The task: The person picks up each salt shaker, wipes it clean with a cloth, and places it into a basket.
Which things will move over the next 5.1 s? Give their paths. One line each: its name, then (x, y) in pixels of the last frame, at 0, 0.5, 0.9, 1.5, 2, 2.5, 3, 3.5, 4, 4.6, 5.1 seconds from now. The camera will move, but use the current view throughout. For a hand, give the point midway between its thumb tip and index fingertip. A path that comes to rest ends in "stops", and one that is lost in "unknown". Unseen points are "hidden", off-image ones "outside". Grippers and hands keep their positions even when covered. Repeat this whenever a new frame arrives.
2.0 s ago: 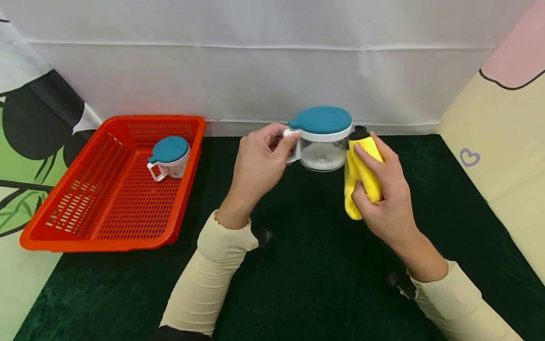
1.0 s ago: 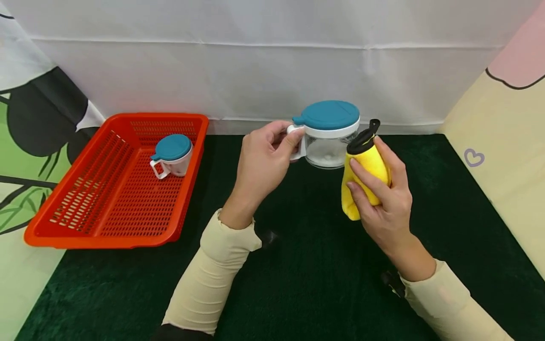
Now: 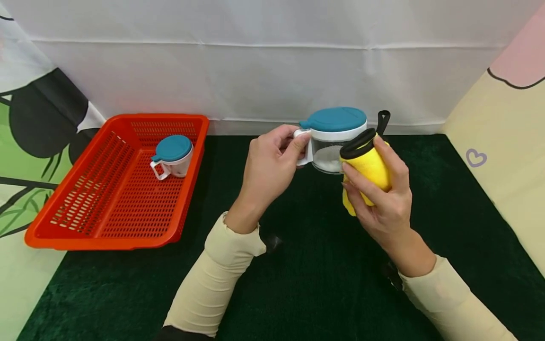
clear salt shaker with teal lid: (334, 139) (333, 140) (330, 141) (330, 141) (330, 140) (330, 142) (329, 142) (329, 142) (325, 136) (321, 136) (332, 134)
yellow cloth with black trim: (365, 171) (369, 168) (354, 174) (367, 168) (372, 165) (365, 168) (355, 171) (348, 172) (358, 152) (358, 148) (372, 143)
right hand: (340, 169) (342, 166) (332, 176) (354, 157) (349, 157) (340, 166) (332, 174) (327, 181) (332, 164) (331, 157) (340, 153)

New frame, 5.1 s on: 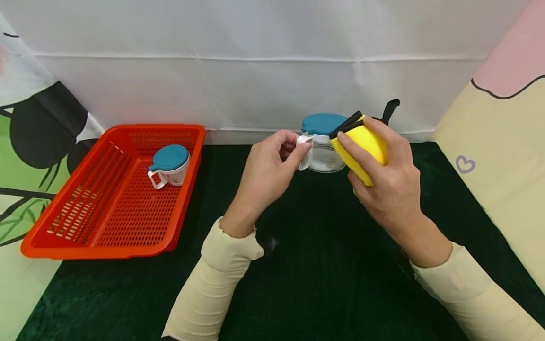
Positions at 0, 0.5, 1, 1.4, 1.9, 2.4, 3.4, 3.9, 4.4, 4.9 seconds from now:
clear salt shaker with teal lid: (324, 142) (329, 140) (331, 144) (328, 143) (330, 144) (326, 143) (331, 135) (337, 148) (334, 153) (339, 166)
yellow cloth with black trim: (361, 150) (379, 154) (371, 159) (369, 163) (373, 157) (357, 161) (347, 165) (371, 178) (368, 191) (379, 191)
left hand: (297, 147) (295, 151) (301, 153) (298, 151) (295, 144) (295, 145) (299, 144) (301, 156) (297, 160) (299, 168)
right hand: (331, 160) (351, 155) (341, 160) (343, 161) (344, 157) (327, 165) (323, 166) (364, 145) (358, 153) (360, 152)

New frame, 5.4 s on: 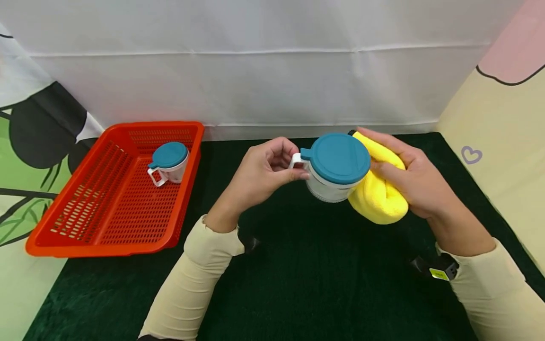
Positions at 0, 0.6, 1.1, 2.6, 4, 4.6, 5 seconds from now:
clear salt shaker with teal lid: (336, 167) (333, 153) (335, 162) (342, 171) (352, 205) (358, 217) (358, 214)
yellow cloth with black trim: (378, 183) (380, 160) (384, 161) (387, 180) (389, 188) stops
left hand: (295, 168) (298, 162) (295, 165) (301, 171) (313, 189) (321, 198) (320, 197)
right hand: (357, 147) (373, 131) (363, 129) (355, 150) (351, 175) (352, 183) (350, 181)

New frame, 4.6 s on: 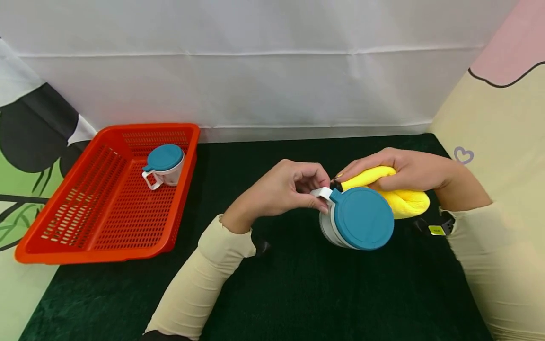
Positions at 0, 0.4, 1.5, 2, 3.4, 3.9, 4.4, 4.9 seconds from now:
clear salt shaker with teal lid: (357, 219) (356, 216) (347, 209) (346, 207) (338, 150) (337, 150) (338, 151) (336, 156)
yellow cloth with black trim: (389, 189) (389, 188) (383, 190) (383, 183) (376, 150) (364, 165) (378, 149) (373, 147)
left hand: (319, 200) (318, 199) (309, 196) (309, 193) (298, 160) (300, 157) (306, 160) (304, 160)
right hand: (350, 185) (348, 183) (344, 171) (342, 171) (373, 116) (358, 122) (375, 108) (349, 133)

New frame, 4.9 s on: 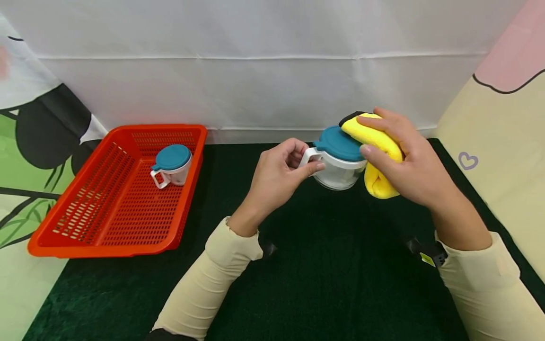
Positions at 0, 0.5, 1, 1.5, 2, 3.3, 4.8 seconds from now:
yellow cloth with black trim: (376, 150) (391, 150) (373, 156) (373, 156) (374, 160) (386, 149) (387, 156)
right hand: (353, 136) (373, 136) (350, 153) (351, 147) (349, 156) (361, 143) (360, 157)

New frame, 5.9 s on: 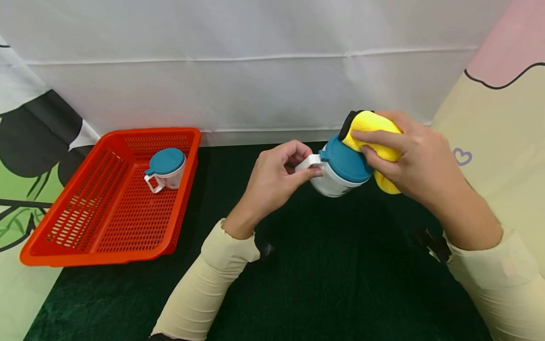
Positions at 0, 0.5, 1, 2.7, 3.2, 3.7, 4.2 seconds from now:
clear salt shaker with teal lid: (341, 166) (339, 164) (339, 167) (330, 160) (327, 165) (322, 163) (319, 169)
yellow cloth with black trim: (374, 145) (371, 144) (368, 143) (372, 139) (355, 151) (355, 161) (348, 166)
right hand: (351, 148) (349, 147) (344, 147) (359, 129) (332, 149) (335, 160) (332, 166)

